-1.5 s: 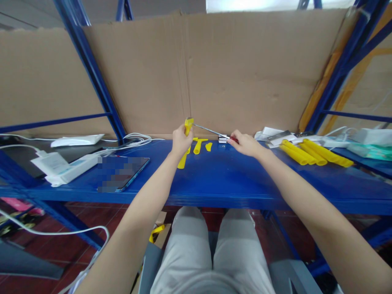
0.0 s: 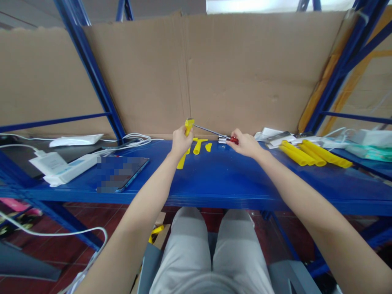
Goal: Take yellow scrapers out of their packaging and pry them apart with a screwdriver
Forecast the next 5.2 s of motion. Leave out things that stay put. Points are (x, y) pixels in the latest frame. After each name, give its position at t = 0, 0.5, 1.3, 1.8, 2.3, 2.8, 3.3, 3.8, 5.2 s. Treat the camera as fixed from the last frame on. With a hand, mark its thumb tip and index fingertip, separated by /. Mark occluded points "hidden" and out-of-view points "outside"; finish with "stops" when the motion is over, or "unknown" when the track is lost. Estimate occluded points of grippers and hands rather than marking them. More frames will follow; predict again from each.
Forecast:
yellow plastic scraper: (184, 145) (185, 144) (184, 146) (183, 149) (183, 153) (185, 152) (185, 157) stops
red-handled screwdriver: (223, 136) (223, 136) (224, 138) (224, 141) (223, 144) (225, 147) (226, 152) stops
left hand: (191, 129)/(188, 135) (191, 129)/(188, 135) (191, 131)/(191, 135) (192, 135)/(191, 140) (191, 140)/(192, 143) (193, 141)/(193, 143) (195, 148)/(195, 148) stops
right hand: (228, 142)/(230, 137) (227, 141)/(230, 137) (228, 143)/(231, 143) (227, 144)/(231, 142) (227, 148)/(230, 144) (229, 150)/(232, 147) (231, 156)/(233, 155) stops

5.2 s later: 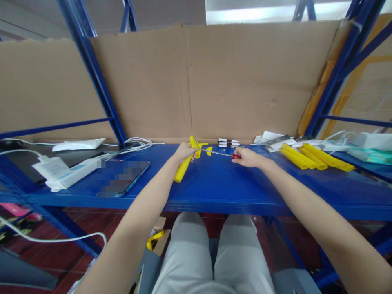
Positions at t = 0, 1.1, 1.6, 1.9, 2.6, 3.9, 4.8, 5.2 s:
yellow plastic scraper: (186, 161) (186, 161) (185, 161) (186, 161) (186, 161) (190, 163) (201, 167) (201, 167)
red-handled screwdriver: (228, 155) (229, 155) (228, 155) (229, 156) (229, 155) (228, 163) (233, 163) (233, 163)
left hand: (195, 151)/(196, 152) (195, 151)/(196, 152) (196, 151)/(196, 152) (196, 151)/(196, 152) (196, 152)/(198, 152) (202, 153)/(202, 154) (215, 156)/(213, 159) (215, 156)/(216, 159)
right hand: (233, 159)/(234, 158) (233, 159)/(234, 160) (232, 158)/(234, 161) (232, 160)/(233, 159) (234, 160)/(235, 160) (230, 164)/(230, 162) (219, 152)/(220, 154) (218, 152)/(221, 154)

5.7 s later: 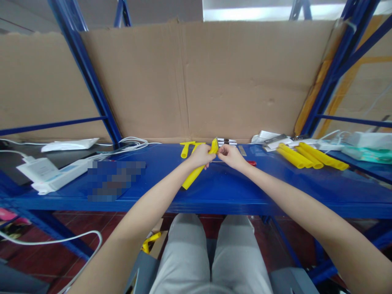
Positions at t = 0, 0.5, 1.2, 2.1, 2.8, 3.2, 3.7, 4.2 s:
yellow plastic scraper: (199, 167) (194, 164) (194, 164) (200, 161) (201, 163) (202, 163) (197, 157) (197, 158)
left hand: (213, 157)/(213, 159) (204, 152)/(205, 154) (206, 153)/(206, 154) (210, 149)/(211, 148) (210, 151)/(212, 150) (210, 151)/(212, 149) (204, 143)/(207, 142) (204, 143)/(208, 141)
right hand: (218, 154)/(220, 154) (235, 146)/(235, 148) (237, 150)/(236, 153) (224, 137)/(212, 141) (219, 143)/(209, 146) (217, 146)/(210, 145) (226, 143)/(221, 142) (220, 149)/(218, 150)

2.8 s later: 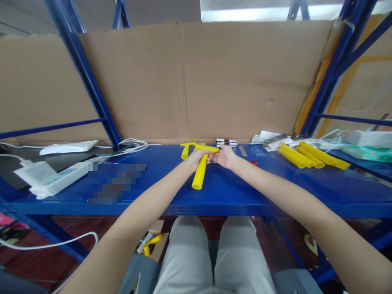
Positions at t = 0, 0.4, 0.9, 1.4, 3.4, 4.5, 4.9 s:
yellow plastic scraper: (202, 164) (202, 164) (197, 159) (198, 159) hidden (194, 155) (190, 159)
red-handled screwdriver: (232, 163) (232, 163) (232, 163) (232, 163) (230, 163) (236, 153) (234, 150)
left hand: (211, 152)/(213, 151) (211, 152)/(213, 150) (204, 144)/(207, 143) (205, 144)/(208, 142) unknown
right hand: (220, 144)/(209, 147) (218, 146)/(210, 146) (227, 144)/(221, 142) (220, 149)/(218, 150) (237, 166)/(238, 165) (240, 157)/(242, 157) (237, 155)/(241, 155)

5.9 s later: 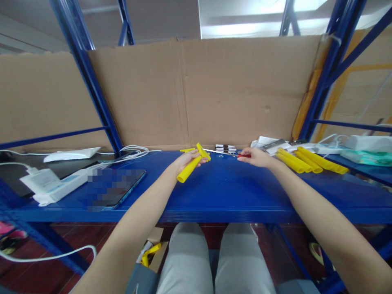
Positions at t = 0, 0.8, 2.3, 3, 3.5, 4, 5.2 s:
yellow plastic scraper: (193, 163) (193, 164) (193, 163) (194, 163) (194, 163) (194, 163) (190, 154)
red-handled screwdriver: (233, 154) (233, 154) (234, 152) (234, 152) (234, 151) (234, 152) (230, 145)
left hand: (200, 153)/(201, 150) (201, 154)/(202, 150) (202, 153)/(204, 150) (202, 154)/(203, 150) (202, 154)/(203, 150) (202, 154)/(203, 150) (198, 147)/(196, 134)
right hand: (237, 158)/(240, 160) (237, 157)/(241, 159) (240, 155)/(244, 157) (241, 155)/(244, 156) (241, 155)/(244, 156) (241, 155)/(244, 156) (237, 150)/(237, 149)

